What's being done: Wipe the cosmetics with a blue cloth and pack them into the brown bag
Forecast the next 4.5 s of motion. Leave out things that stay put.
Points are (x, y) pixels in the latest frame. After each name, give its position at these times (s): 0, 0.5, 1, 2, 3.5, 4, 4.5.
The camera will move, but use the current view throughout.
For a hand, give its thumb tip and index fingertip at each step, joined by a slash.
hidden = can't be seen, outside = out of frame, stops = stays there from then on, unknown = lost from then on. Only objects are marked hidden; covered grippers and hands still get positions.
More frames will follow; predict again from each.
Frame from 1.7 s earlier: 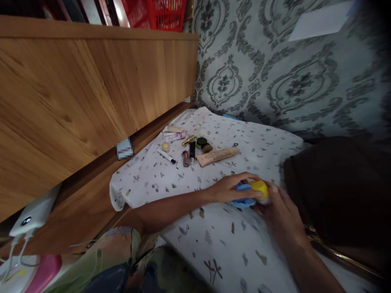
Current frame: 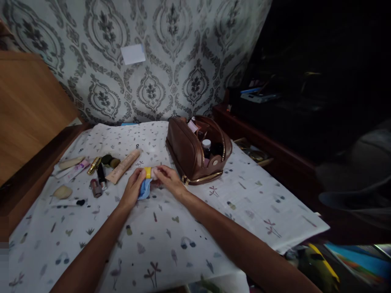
blue cloth: (144, 190) (145, 190) (144, 187) (139, 182) (173, 139) stops
small jar with yellow lid: (148, 173) (152, 172) (150, 172) (153, 177) (197, 131) (201, 132) (204, 133)
left hand: (145, 170)/(147, 175) (150, 173)/(149, 169) (147, 172)/(147, 167) (148, 162)/(144, 163) (187, 126)/(186, 130) stops
right hand: (151, 171)/(152, 170) (155, 165)/(152, 171) (153, 168)/(156, 173) (146, 194)/(149, 175) (199, 137)/(194, 132) (189, 136)/(185, 134) (196, 134)/(192, 132)

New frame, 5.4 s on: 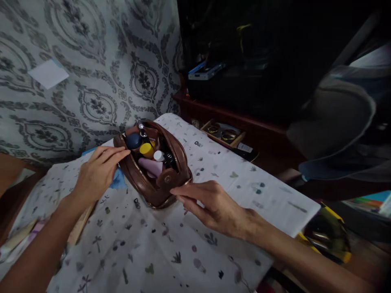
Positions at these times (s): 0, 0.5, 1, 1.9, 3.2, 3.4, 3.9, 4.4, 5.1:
blue cloth: (117, 178) hidden hidden (113, 161) (115, 162) (120, 168) (112, 207) (100, 224) (72, 223)
pale pink tube: (150, 166) (155, 169) (146, 160) (134, 147) (136, 146) (136, 146) hidden hidden hidden
left hand: (118, 160)/(130, 152) (152, 158)/(146, 161) (160, 168)/(150, 167) (130, 137)/(124, 142) (124, 139)/(123, 145) (123, 144)/(127, 142) (105, 199)/(106, 193) (87, 232)/(86, 217) (61, 233)/(61, 227)
right hand: (181, 196)/(168, 192) (177, 194)/(166, 192) (182, 193)/(171, 190) (189, 191)/(178, 187) (191, 189)/(179, 187) (190, 190)/(180, 187) (184, 195)/(183, 186) (145, 251)/(142, 252) outside

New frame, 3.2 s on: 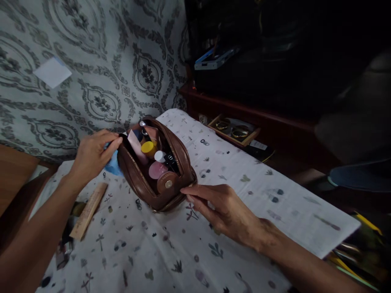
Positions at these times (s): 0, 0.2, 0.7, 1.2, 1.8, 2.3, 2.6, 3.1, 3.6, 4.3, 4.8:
blue cloth: (112, 164) (118, 170) (113, 207) (102, 223) (77, 220) (59, 219) (62, 217) (49, 222) (44, 230) (100, 259) (83, 249)
cream tube with white cap: (34, 230) (34, 230) (34, 230) (34, 230) (34, 230) (34, 230) (34, 230) (35, 227) (36, 224) (98, 246) (101, 245)
left hand: (120, 140)/(121, 145) (119, 145)/(126, 143) (106, 199)/(107, 193) (90, 231)/(89, 216) (67, 230)/(67, 224) (45, 232)/(49, 222) (50, 229)/(53, 219) (45, 225)/(43, 221) (32, 235)/(33, 226) (93, 254)/(104, 238) (72, 247)/(85, 232)
right hand: (192, 197)/(178, 193) (190, 197)/(180, 193) (184, 202)/(184, 190) (140, 263)/(138, 261) outside (89, 292)/outside (90, 289)/(102, 291) (91, 282)/(102, 287) (92, 286)/(102, 287) (99, 245)/(110, 226) (108, 240)/(112, 217)

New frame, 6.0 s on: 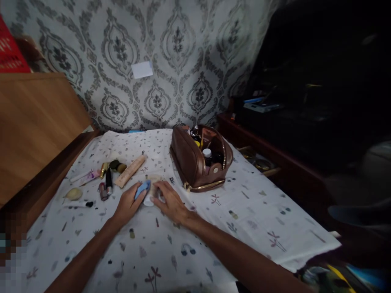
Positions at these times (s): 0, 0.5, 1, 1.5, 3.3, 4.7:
blue cloth: (142, 190) (154, 177) (151, 179) (149, 180) hidden (200, 157)
cream tube with white cap: (151, 192) (157, 191) (154, 186) (157, 188) (251, 172) hidden
left hand: (145, 189)/(144, 193) (153, 177)/(152, 175) unknown
right hand: (152, 199)/(151, 186) (158, 201)/(153, 179) (160, 197)/(155, 179) (160, 194)/(156, 182) (259, 189)/(254, 183) (196, 142)/(192, 142)

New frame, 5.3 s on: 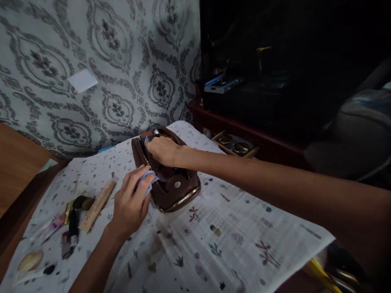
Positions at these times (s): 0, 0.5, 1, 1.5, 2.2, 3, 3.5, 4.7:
blue cloth: (148, 179) (148, 179) (151, 179) (152, 178) (150, 178) (150, 178) (152, 177) (102, 201)
left hand: (148, 188)/(157, 175) (147, 188)/(157, 175) (149, 187)/(158, 175) (149, 187)/(158, 175) (149, 186)/(158, 175) (149, 187)/(158, 175) (150, 186)/(159, 175) (106, 199)/(107, 190)

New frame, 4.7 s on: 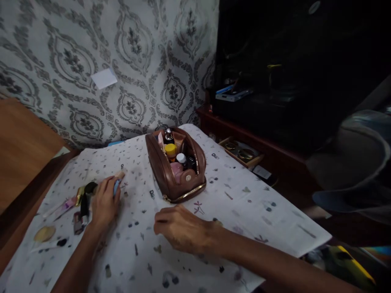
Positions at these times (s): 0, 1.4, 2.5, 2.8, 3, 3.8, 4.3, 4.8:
blue cloth: (116, 186) (68, 201) (58, 207) (57, 200) (85, 208) (127, 200) (128, 200) (119, 204)
gold cosmetic tube: (79, 195) (79, 195) (74, 198) (78, 191) (108, 197) (139, 211) (138, 213) (131, 209)
left hand: (120, 185)/(120, 177) (69, 202)/(72, 194) (61, 205)/(65, 205) (62, 198)/(68, 194) (92, 197)/(98, 194) (129, 198)/(133, 205) (130, 197)/(131, 204) (117, 193)/(127, 196)
right hand: (166, 228)/(160, 237) (135, 237)/(123, 251) (135, 238)/(123, 252) (132, 229)/(120, 226) (133, 222)/(125, 207) (138, 216)/(133, 210) (138, 219)/(131, 213) (130, 212)/(132, 204)

